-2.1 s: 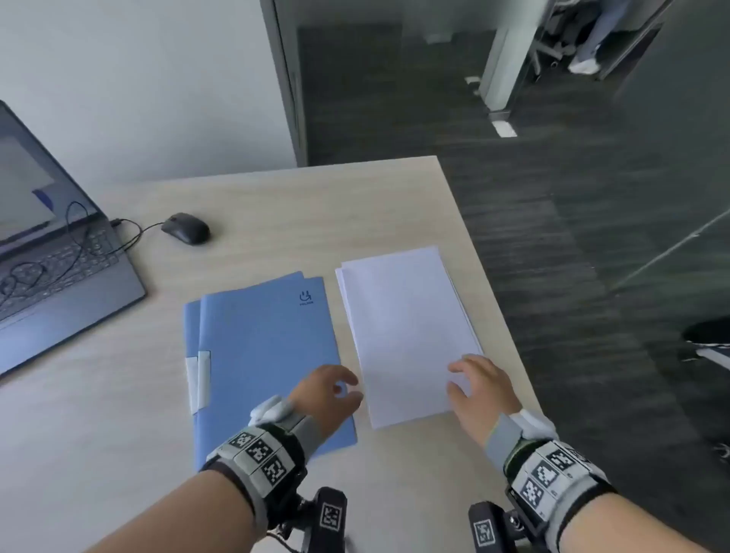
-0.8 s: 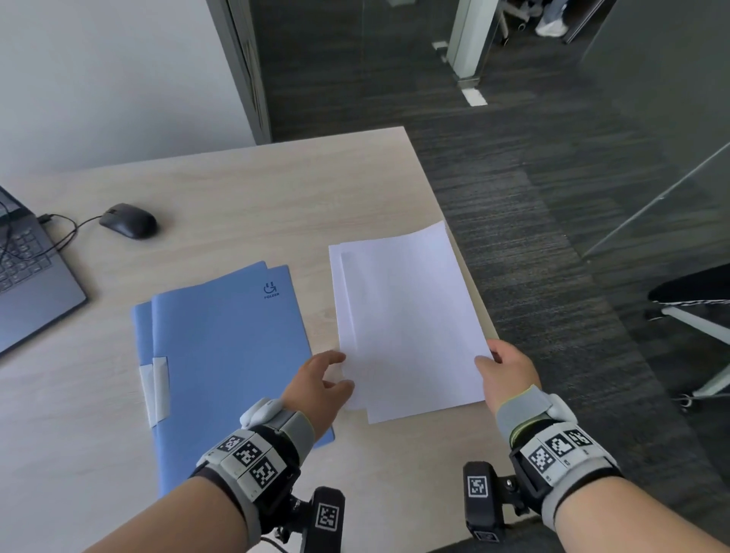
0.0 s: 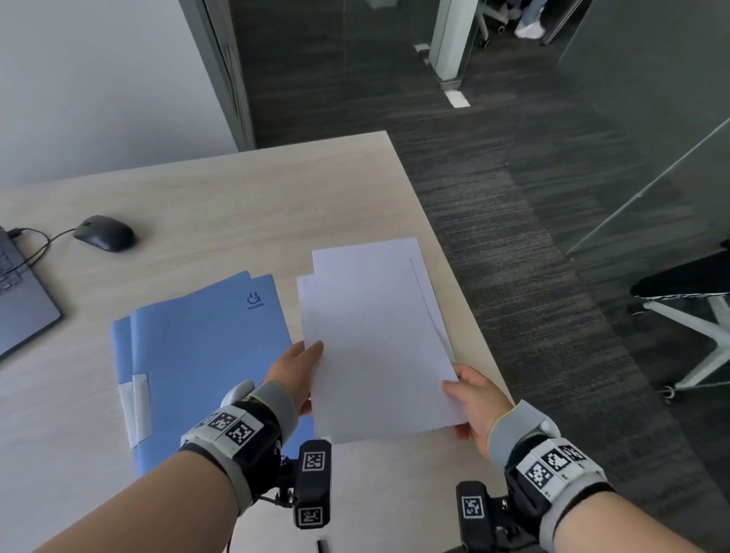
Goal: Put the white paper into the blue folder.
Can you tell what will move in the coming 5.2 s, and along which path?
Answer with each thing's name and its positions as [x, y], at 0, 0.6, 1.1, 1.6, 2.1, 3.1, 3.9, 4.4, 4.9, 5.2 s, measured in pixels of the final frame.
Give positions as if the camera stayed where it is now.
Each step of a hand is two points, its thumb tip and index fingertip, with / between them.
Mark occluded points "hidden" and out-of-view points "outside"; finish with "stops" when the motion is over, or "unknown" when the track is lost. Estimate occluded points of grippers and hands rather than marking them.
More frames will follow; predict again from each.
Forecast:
stack of white paper: [374, 348] [397, 295] [405, 323] [399, 317] [306, 371] [245, 392] [235, 388] [307, 323] [352, 295] [257, 342]
blue folder with white clip: [211, 371] [211, 371] [211, 371] [211, 371] [211, 371] [211, 371] [211, 371] [215, 389] [185, 358] [157, 373]
left hand: [320, 343]/[324, 342] [319, 330]/[326, 307] [345, 347]/[345, 326] [348, 346]/[344, 341] [269, 386]/[264, 389] [155, 430]/[140, 399] [77, 432]/[81, 406] [198, 515]/[180, 413] [104, 471]/[102, 398] [72, 448]/[76, 456]
right hand: [444, 387]/[434, 374] [424, 346]/[421, 340] [422, 357]/[430, 335] [423, 362]/[424, 353] [350, 381]/[339, 380] [289, 393]/[284, 394] [274, 394]/[269, 395] [324, 353]/[328, 347] [346, 331]/[355, 339] [290, 360]/[290, 358]

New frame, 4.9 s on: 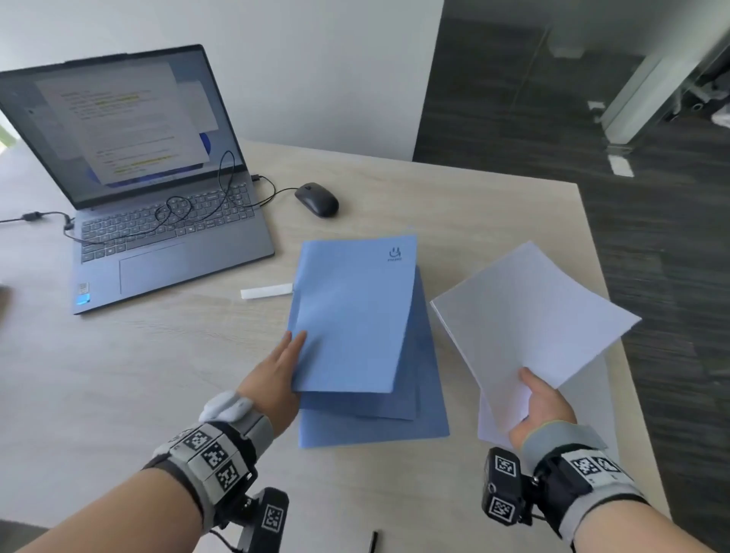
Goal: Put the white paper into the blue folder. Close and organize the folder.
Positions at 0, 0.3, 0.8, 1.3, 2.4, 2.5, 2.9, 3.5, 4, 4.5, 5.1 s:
stack of white paper: [527, 331] [420, 337] [348, 322] [344, 320] hidden hidden hidden hidden hidden hidden hidden
blue folder with white clip: [356, 325] [334, 328] [296, 316] [291, 314] [346, 322] [342, 323] [334, 335] [350, 342] [387, 365] [390, 383] [376, 375]
left hand: [289, 390]/[300, 331] [277, 361]/[273, 368] [250, 366]/[247, 359] [246, 365]/[243, 360] [284, 353]/[284, 358] [285, 358]/[285, 357] [273, 367]/[277, 348] [283, 375]/[289, 356] [304, 338]/[283, 308] [308, 367]/[296, 379] [305, 355]/[315, 351]
right hand: [512, 362]/[512, 372] [450, 365]/[446, 364] [379, 339]/[382, 350] [374, 338]/[371, 345] unknown

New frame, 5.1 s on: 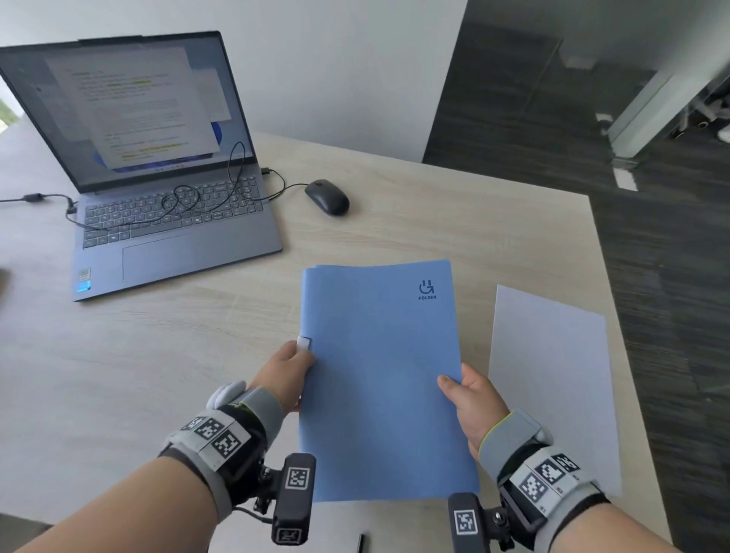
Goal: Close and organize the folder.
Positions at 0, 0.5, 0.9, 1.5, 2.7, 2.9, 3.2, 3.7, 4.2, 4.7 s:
blue folder with white clip: [383, 380] [388, 369] [385, 379] [386, 378] [399, 359] stops
blue folder with white clip: [376, 360] [376, 360] [376, 360] [366, 351] [398, 361] [408, 369] [423, 374] [421, 361] [415, 340] [345, 322]
left hand: [312, 356]/[322, 353] [319, 353]/[321, 348] [315, 355]/[303, 338] [313, 345]/[309, 338] [349, 360]/[341, 326] [349, 369]/[341, 339] [313, 345]/[317, 326] [408, 438]/[385, 363] [369, 384]/[355, 348] [294, 375]/[322, 422]
right hand: [442, 381]/[427, 365] [443, 381]/[430, 367] [437, 385]/[428, 381] [439, 387]/[430, 379] [477, 422]/[466, 408] [491, 431]/[478, 414] [509, 432]/[497, 416] [480, 428]/[474, 416] [482, 407]/[469, 406] [466, 416]/[462, 411]

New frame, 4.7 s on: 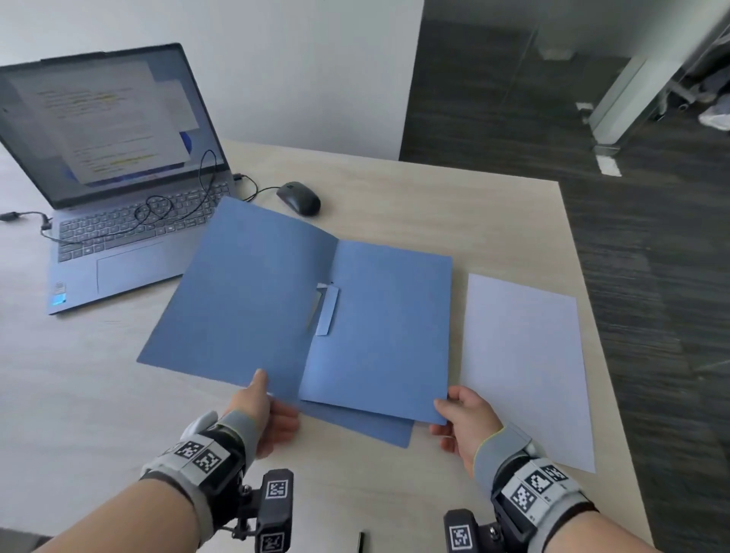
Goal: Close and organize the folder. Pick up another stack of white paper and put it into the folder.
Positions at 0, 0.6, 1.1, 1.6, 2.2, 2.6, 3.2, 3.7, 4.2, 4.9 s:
stack of white paper: [526, 365] [526, 365] [540, 374] [576, 407] [593, 356] [584, 378] [427, 343] [386, 315] [375, 309] [370, 314]
left hand: [266, 372]/[295, 416] [424, 367]/[441, 361] [485, 396]/[490, 353] [522, 408]/[523, 371] [526, 349]/[535, 337] [513, 367]/[525, 367] [384, 334]/[378, 346] [321, 334]/[308, 295] [313, 342]/[306, 300] [167, 323]/[172, 310]
right hand: [438, 403]/[434, 398] [519, 406]/[509, 410] [625, 456]/[636, 448] [643, 456]/[631, 442] [625, 437]/[620, 418] [601, 438]/[594, 420] [472, 372]/[462, 363] [422, 334]/[414, 332] [410, 326]/[404, 326] [407, 326]/[403, 329]

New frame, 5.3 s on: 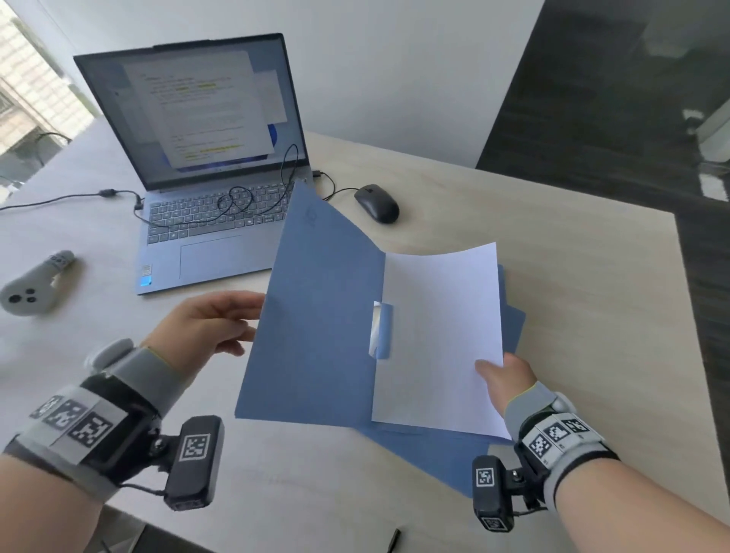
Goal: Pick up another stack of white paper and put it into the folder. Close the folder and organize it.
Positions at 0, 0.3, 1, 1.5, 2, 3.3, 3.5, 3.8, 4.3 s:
blue folder with white clip: [371, 328] [411, 341] [446, 352] [433, 349] [454, 396] [477, 404] [469, 400] [461, 398] [431, 367]
left hand: [244, 336]/[269, 311] [361, 365]/[377, 345] [387, 349]/[390, 346] [378, 359]/[376, 346] [400, 392]/[400, 381] [417, 358]/[407, 373] [412, 360]/[411, 369] [417, 384]/[405, 363] [377, 374]/[362, 340]
right hand: [481, 366]/[474, 368] [475, 367]/[471, 364] [482, 380]/[486, 364] [518, 388]/[505, 409] [538, 418]/[511, 417] [556, 435]/[544, 421] [544, 433]/[532, 418] [525, 432]/[515, 416] [491, 394]/[483, 399]

